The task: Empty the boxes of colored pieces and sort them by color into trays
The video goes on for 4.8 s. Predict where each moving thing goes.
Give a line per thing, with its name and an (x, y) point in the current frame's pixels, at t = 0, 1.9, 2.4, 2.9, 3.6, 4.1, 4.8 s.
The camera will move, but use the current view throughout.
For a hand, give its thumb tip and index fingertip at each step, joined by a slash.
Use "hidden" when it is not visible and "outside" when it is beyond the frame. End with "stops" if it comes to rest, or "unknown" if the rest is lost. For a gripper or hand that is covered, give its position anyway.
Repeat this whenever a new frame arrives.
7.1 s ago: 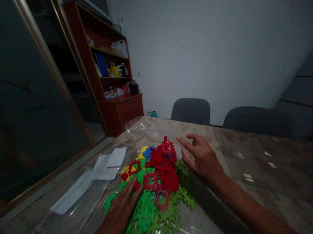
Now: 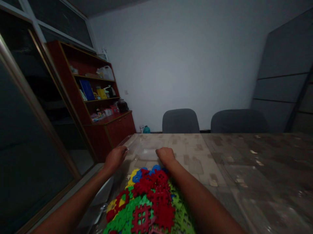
large clear plastic tray: (148, 150) outside stops
clear plastic tray: (131, 144) (260, 181) (293, 155) hidden hidden hidden (288, 175)
clear plastic tray: hidden (163, 157) (163, 157) (179, 156) (210, 154) (272, 184) outside
left hand: (129, 154)/(128, 149) (235, 187)/(238, 191) (200, 163)/(207, 157) unknown

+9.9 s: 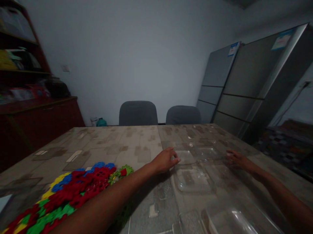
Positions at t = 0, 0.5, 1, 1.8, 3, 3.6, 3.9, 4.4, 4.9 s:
large clear plastic tray: (236, 219) (236, 219) (236, 219) (236, 219) (236, 219) (239, 229) (231, 216) (222, 218) (218, 215)
left hand: (179, 161)/(179, 155) (181, 160)/(179, 155) (184, 159)/(182, 154) (181, 160)/(180, 155) (184, 161)/(183, 156) (175, 168)/(179, 159) (194, 188)/(198, 189) (195, 194)/(202, 195) (186, 196)/(196, 194)
right hand: (226, 152)/(223, 152) (231, 161)/(225, 153) (233, 160)/(229, 157) (225, 155)/(219, 151) (220, 156)/(215, 155) (250, 196)/(248, 196) (247, 202)/(244, 205) (233, 196)/(231, 201) (239, 183)/(233, 180)

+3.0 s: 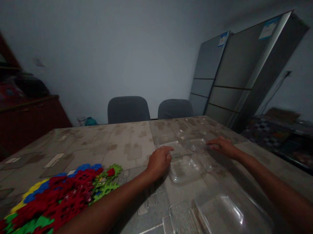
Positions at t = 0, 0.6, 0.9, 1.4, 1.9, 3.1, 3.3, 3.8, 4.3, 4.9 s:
large clear plastic tray: (229, 209) (225, 213) (218, 203) (210, 206) (206, 204) (202, 201) stops
left hand: (175, 154)/(174, 149) (165, 162)/(169, 152) (183, 181)/(188, 181) (185, 186)/(192, 186) (176, 189)/(186, 186) (175, 181)/(186, 182) (175, 181)/(188, 182) (156, 157)/(164, 149) (168, 152)/(168, 147) (170, 152)/(169, 150)
right hand: (210, 146)/(205, 146) (236, 181)/(235, 181) (233, 187)/(231, 190) (221, 183)/(219, 187) (227, 170)/(222, 168) (229, 160)/(225, 157) (214, 147)/(208, 146) (202, 149)/(199, 149) (197, 146)/(195, 147) (211, 148)/(209, 147)

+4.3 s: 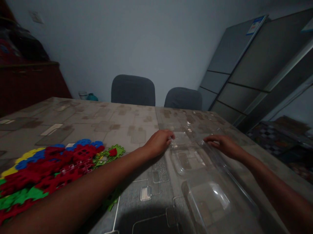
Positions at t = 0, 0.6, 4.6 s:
bunch of red plastic pieces: (61, 168) (61, 168) (105, 173)
clear plastic tray: (201, 139) (207, 140) (211, 141)
right hand: (207, 142)/(204, 142) (221, 145)/(218, 144) (117, 139)/(119, 134)

